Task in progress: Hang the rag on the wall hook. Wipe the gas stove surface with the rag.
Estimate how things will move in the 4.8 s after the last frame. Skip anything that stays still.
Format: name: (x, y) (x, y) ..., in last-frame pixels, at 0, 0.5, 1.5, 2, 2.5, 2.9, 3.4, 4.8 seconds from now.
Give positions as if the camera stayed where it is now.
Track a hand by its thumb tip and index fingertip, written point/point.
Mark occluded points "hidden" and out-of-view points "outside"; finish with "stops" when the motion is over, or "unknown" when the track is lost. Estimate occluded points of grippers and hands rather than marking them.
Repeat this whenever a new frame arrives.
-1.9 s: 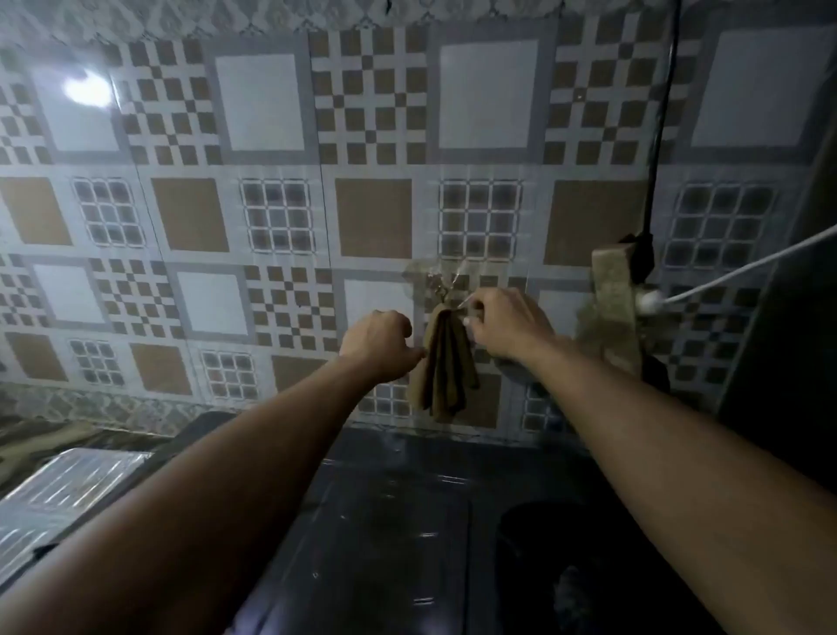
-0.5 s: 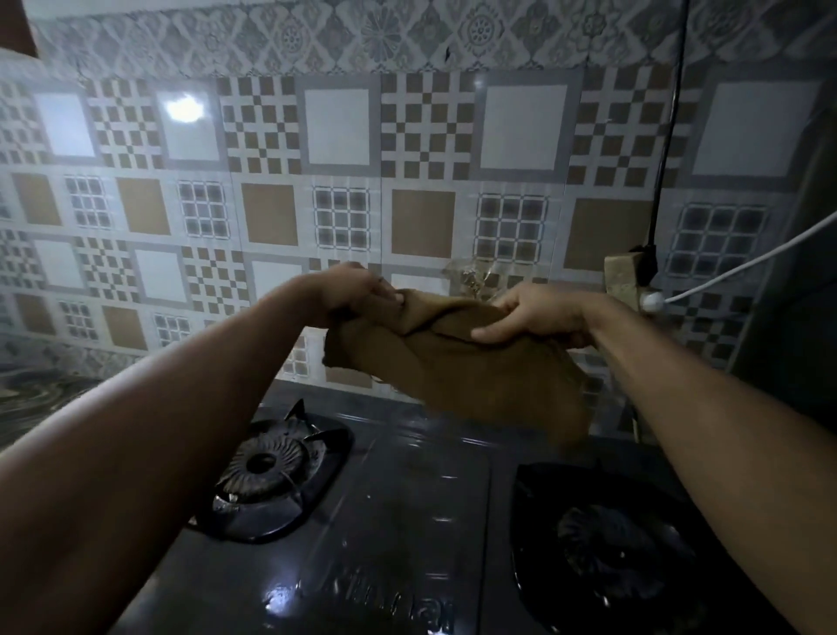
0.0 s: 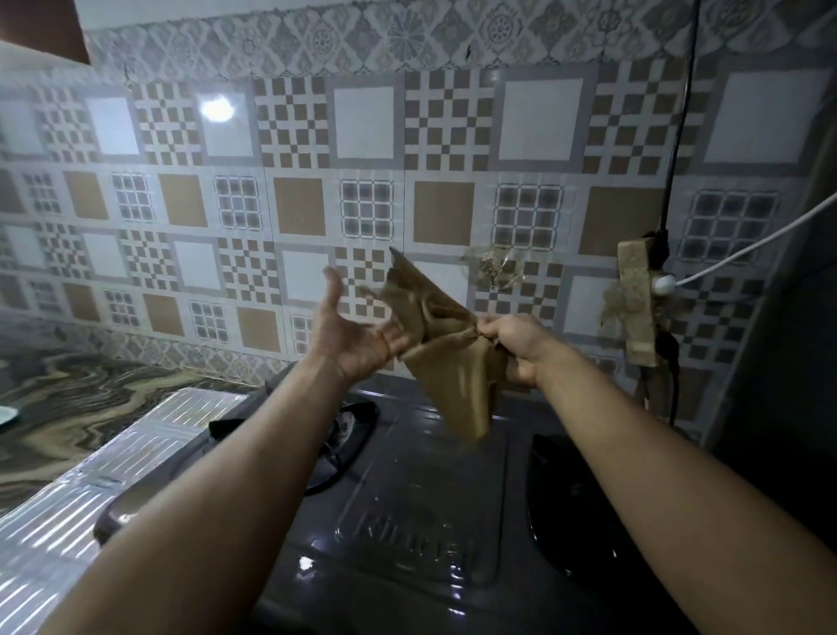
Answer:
brown rag: (447, 347) (460, 377) (423, 361) (422, 359) (441, 357) (424, 362) (482, 364) (306, 375)
left hand: (349, 262)/(411, 304) (430, 334)/(432, 338) (399, 329)/(366, 327) (359, 337)/(365, 323) (384, 316)/(377, 314) (429, 323)/(416, 324) (445, 311)/(439, 327) (296, 405)/(279, 375)
right hand: (475, 329)/(469, 328) (459, 341)/(459, 347) (508, 304)/(497, 315) (483, 312)/(482, 294) (496, 300)/(498, 313) (465, 323)/(441, 335) (509, 330)/(464, 344) (284, 377)/(302, 356)

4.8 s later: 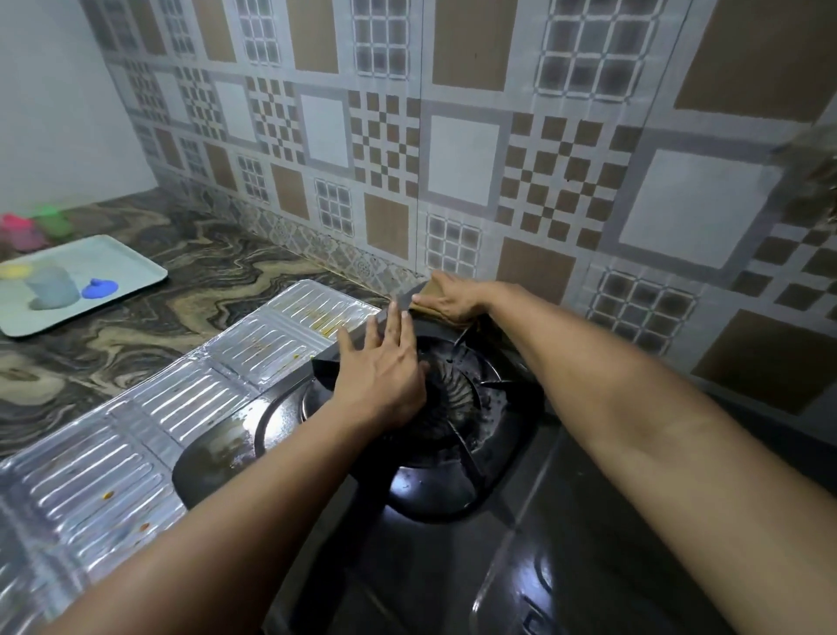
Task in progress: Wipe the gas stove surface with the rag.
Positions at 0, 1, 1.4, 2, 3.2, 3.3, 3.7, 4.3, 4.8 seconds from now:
brown rag: (435, 302) (528, 351) (579, 449) (599, 431) (398, 631) (327, 617) (256, 509) (260, 390) (290, 390)
left hand: (423, 355)/(404, 304) (399, 356)/(400, 306) (401, 361)/(399, 309) (529, 396)/(519, 382) (242, 367)/(246, 377) (192, 404)/(197, 438) (121, 425)/(172, 436) (141, 420)/(181, 425) (239, 433)/(240, 429)
right hand: (409, 302)/(434, 274) (504, 337)/(506, 306) (518, 465)/(534, 406) (551, 414)/(574, 376) outside/(410, 539) outside/(339, 535) (192, 546)/(261, 452) (209, 393)/(256, 392) (280, 394)/(301, 383)

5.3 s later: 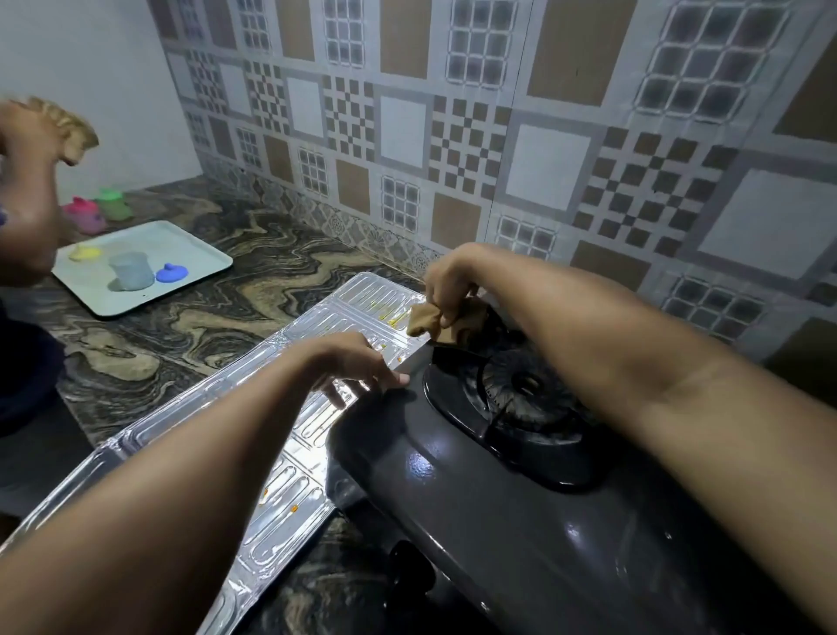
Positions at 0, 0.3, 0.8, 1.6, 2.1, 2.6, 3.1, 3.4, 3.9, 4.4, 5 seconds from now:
brown rag: (445, 322) (453, 320) (465, 291) (548, 306) (683, 369) (807, 431) outside outside outside outside outside
left hand: (408, 384)/(391, 389) (430, 369)/(403, 375) (426, 375)/(397, 373) (508, 333)/(494, 317) (516, 330)/(498, 315) (694, 379)/(665, 353) outside outside outside outside outside
right hand: (437, 324)/(446, 315) (461, 319)/(458, 315) (479, 293)/(477, 290) (568, 322)/(556, 316) (697, 389)/(687, 354) (827, 450)/(821, 411) outside outside outside outside outside

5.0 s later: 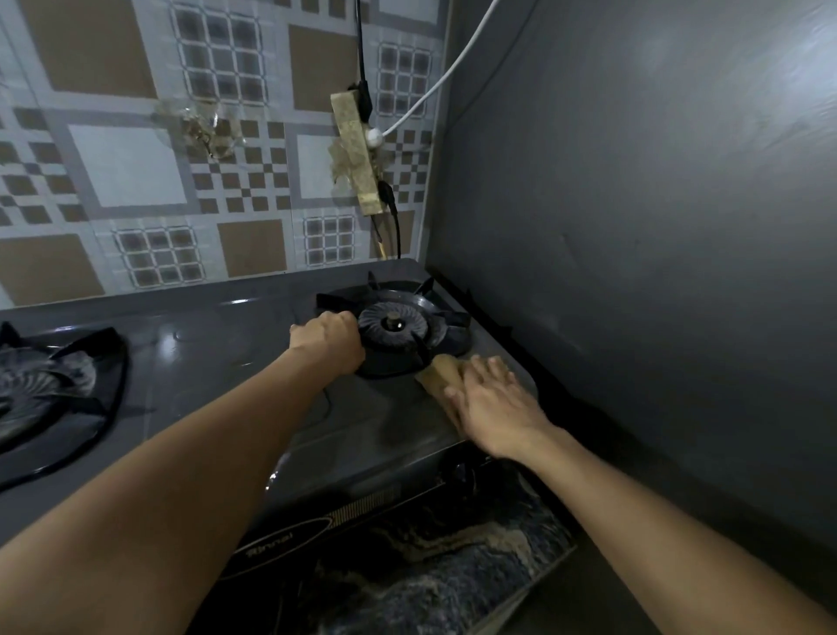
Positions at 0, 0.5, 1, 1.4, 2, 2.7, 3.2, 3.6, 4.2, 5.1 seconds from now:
brown rag: (447, 386) (454, 386) (393, 419) (317, 425) (257, 350) (210, 407) (191, 364) (268, 383) (361, 419) (499, 394)
left hand: (348, 343)/(341, 335) (356, 346)/(343, 341) (342, 326)/(337, 326) (227, 324)/(206, 326) (139, 341)/(101, 320) (113, 341)/(101, 318) (110, 340)/(99, 318) (115, 341)/(99, 318) (149, 344)/(114, 320) (318, 393)/(311, 393)
right hand: (451, 384)/(471, 361) (464, 388)/(474, 362) (408, 422)/(393, 385) (332, 414)/(318, 376) (240, 348)/(269, 317) (176, 419)/(195, 368) (149, 366)/(160, 328) (247, 389)/(266, 347) (360, 421)/(363, 377) (504, 427)/(486, 359)

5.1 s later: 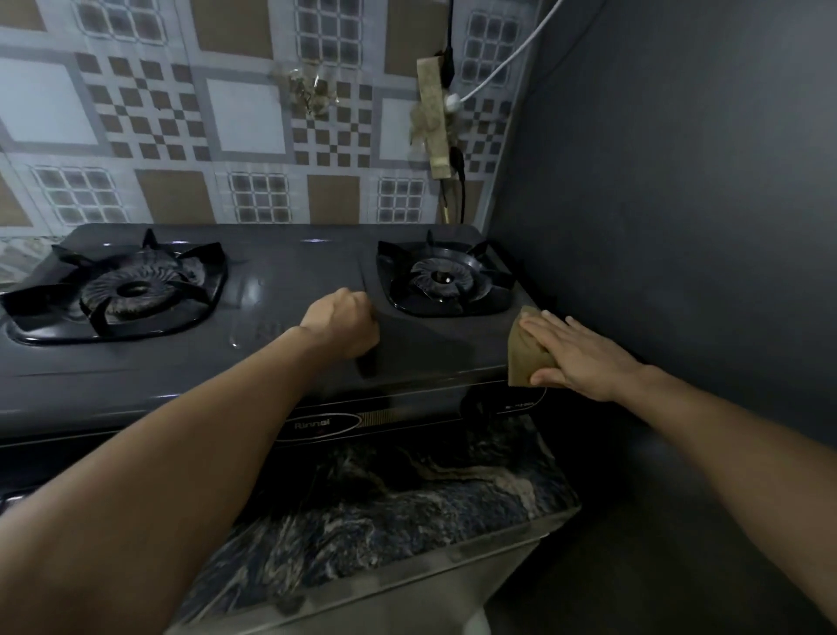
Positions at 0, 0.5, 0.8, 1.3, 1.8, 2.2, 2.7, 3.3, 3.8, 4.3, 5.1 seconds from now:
brown rag: (528, 350) (451, 358) (332, 364) (92, 396) outside (72, 404) (353, 359) (512, 333) (375, 361) (275, 302) (334, 245)
left hand: (367, 316)/(362, 318) (367, 325)/(366, 317) (205, 334)/(212, 309) outside outside outside (245, 334)/(244, 342) (298, 338)/(277, 321) (281, 333)/(284, 327) (197, 255)/(199, 246) (292, 239)/(279, 226)
right hand: (528, 379)/(522, 317) (444, 380)/(433, 327) (314, 396)/(315, 328) (69, 440)/(59, 364) outside (47, 442)/(34, 364) (334, 383)/(345, 322) (506, 318)/(513, 297) (354, 353)/(358, 314) (244, 289)/(273, 257) (310, 233)/(341, 218)

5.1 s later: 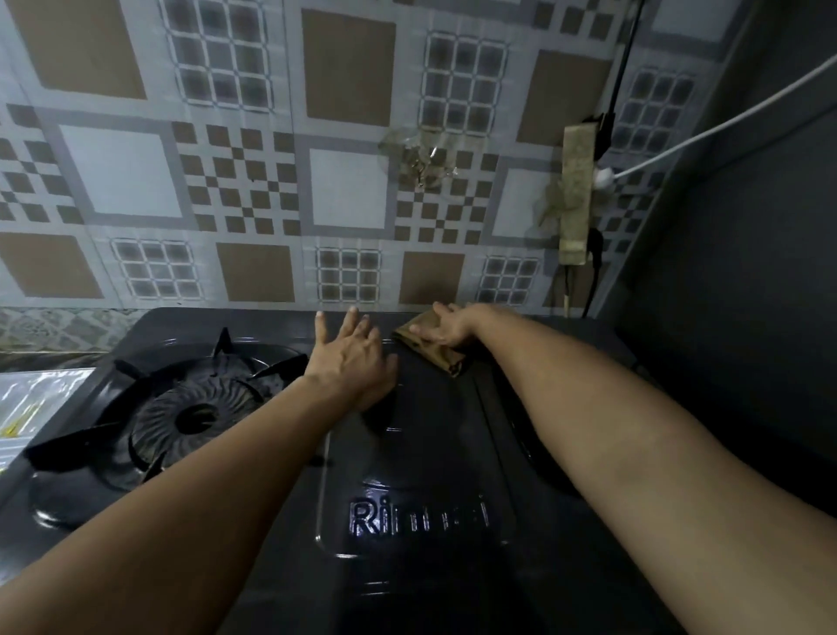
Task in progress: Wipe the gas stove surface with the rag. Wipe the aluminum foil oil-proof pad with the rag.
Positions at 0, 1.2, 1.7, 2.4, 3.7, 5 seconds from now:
brown rag: (433, 342) (704, 438) (735, 587) (423, 534) (293, 557) hidden
left hand: (394, 352)/(376, 325) (578, 377)/(534, 334) (579, 432)/(542, 388) (212, 595)/(193, 534) (24, 517)/(42, 479) unknown
right hand: (408, 330)/(441, 305) (701, 418)/(680, 433) (736, 588)/(746, 510) (364, 563)/(373, 499) (206, 623)/(221, 523) outside

